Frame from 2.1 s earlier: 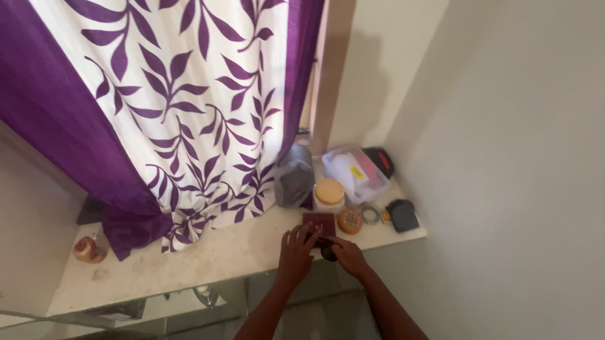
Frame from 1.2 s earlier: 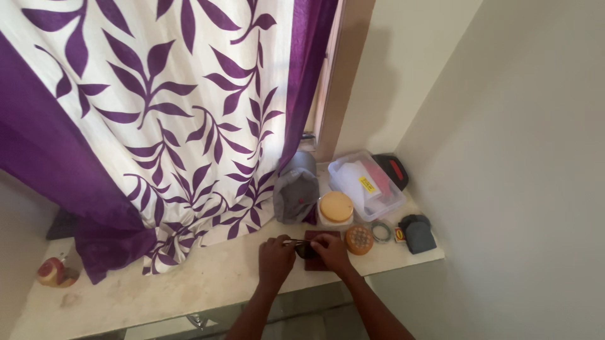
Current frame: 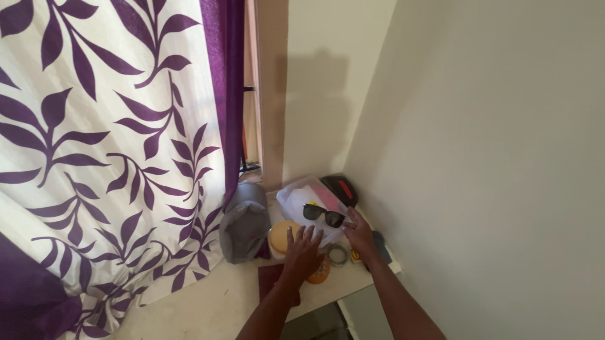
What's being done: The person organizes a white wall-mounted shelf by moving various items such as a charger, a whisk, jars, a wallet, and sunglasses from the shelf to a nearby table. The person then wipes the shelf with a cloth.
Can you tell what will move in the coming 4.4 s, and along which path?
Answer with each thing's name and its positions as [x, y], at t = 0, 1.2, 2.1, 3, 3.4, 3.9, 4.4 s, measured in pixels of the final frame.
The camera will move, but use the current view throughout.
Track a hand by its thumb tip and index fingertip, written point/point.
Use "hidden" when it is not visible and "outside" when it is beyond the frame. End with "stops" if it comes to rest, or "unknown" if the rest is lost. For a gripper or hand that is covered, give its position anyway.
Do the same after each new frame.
thick-framed black glasses: hidden outside outside outside outside outside [414, 316]
left hand: [322, 256]/[319, 230] outside outside outside outside outside [379, 311]/[378, 282]
right hand: [344, 228]/[349, 208] outside outside outside outside outside [426, 333]/[433, 312]

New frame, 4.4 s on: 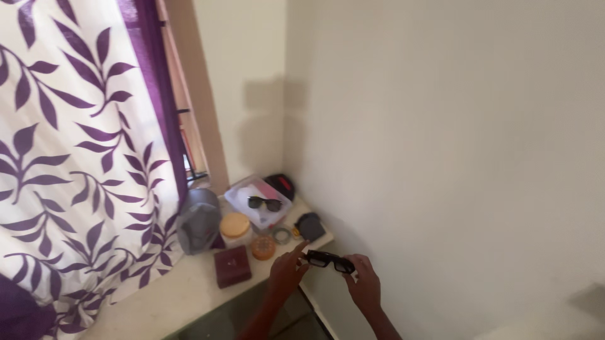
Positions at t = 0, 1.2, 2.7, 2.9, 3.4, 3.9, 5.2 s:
thick-framed black glasses: [330, 262] [266, 211] stops
oval dark sunglasses: outside outside outside outside outside outside [367, 290]
left hand: [309, 267]/[306, 244] [257, 227]/[251, 209] outside/[462, 327] outside outside outside [348, 278]/[351, 274]
right hand: [342, 274]/[345, 257] [275, 224]/[277, 205] outside outside outside outside [374, 306]/[377, 280]

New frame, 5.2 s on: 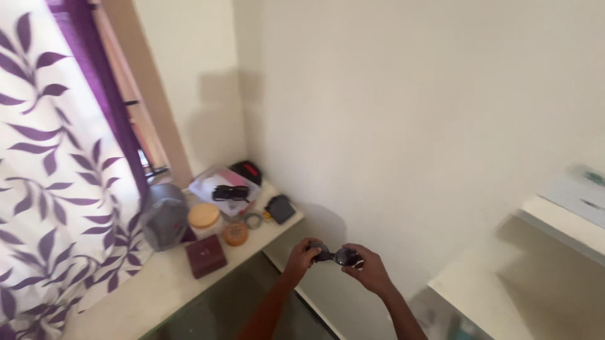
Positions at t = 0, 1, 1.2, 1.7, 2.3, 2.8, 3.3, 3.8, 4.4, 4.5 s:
oval dark sunglasses: [334, 255] [219, 170] [219, 175] [218, 179] stops
beige cloth: outside outside outside outside outside outside outside outside [563, 303] [551, 290]
left hand: [317, 249]/[320, 246] [217, 204]/[208, 181] [217, 204]/[208, 182] [223, 203]/[214, 181] [287, 207]/[284, 181] [473, 276]/[482, 257] outside outside [488, 205]/[495, 176] [485, 204]/[492, 176]
right hand: [343, 269]/[344, 246] [235, 183]/[235, 170] [233, 183]/[234, 173] [247, 187]/[247, 170] [304, 219]/[308, 195] [481, 295]/[493, 270] outside outside [551, 312]/[577, 309] [542, 287]/[559, 285]

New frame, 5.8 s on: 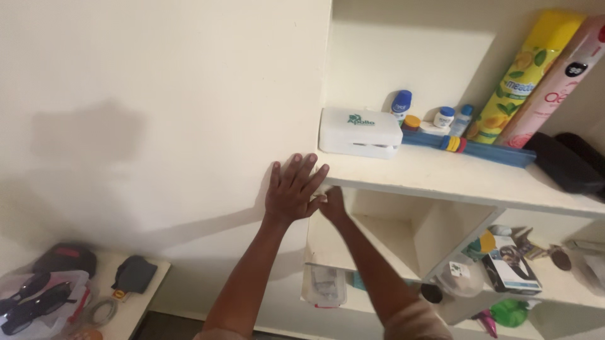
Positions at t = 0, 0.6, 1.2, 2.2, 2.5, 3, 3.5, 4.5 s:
beige cloth: [326, 190] [317, 217] [360, 240] [325, 267] [369, 244] [380, 237] [345, 225] [323, 219]
left hand: [326, 196]/[325, 167] [319, 191]/[317, 163] [323, 194]/[321, 167] [321, 191]/[322, 166] [323, 193]/[322, 167] [324, 192]/[324, 167] [323, 195]/[320, 166] [314, 190]/[316, 166]
right hand: [324, 194]/[328, 181] [313, 231]/[311, 212] [373, 240]/[368, 241] [324, 276]/[319, 272] [380, 246]/[375, 235] [366, 253]/[381, 229] [334, 239]/[347, 220] [317, 242]/[320, 210]

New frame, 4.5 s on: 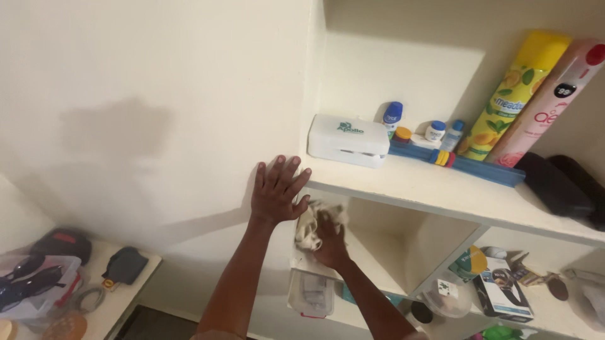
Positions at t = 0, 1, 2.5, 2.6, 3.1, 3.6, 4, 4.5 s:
beige cloth: [318, 225] [378, 247] [377, 237] [373, 241] [374, 236] [327, 232] [313, 275] [406, 236]
right hand: [312, 247]/[316, 217] [366, 263]/[383, 242] [380, 247]/[384, 229] [370, 248]/[385, 236] [367, 239]/[389, 232] [322, 242]/[329, 223] [318, 292]/[308, 277] [408, 237]/[411, 231]

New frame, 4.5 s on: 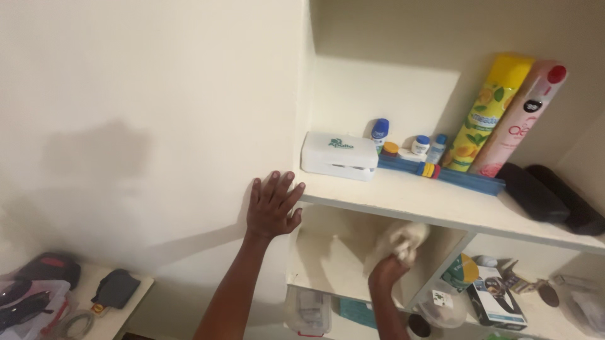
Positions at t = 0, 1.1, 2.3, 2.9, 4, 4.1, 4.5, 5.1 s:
beige cloth: [399, 244] [419, 235] [309, 206] [376, 219] [348, 229] [367, 223] [423, 228] [400, 251]
right hand: [401, 245]/[404, 238] [462, 238]/[449, 206] [345, 179]/[331, 170] [405, 200]/[385, 180] [336, 221]/[345, 206] [354, 213]/[363, 200] [425, 209]/[435, 202] [404, 244]/[409, 236]

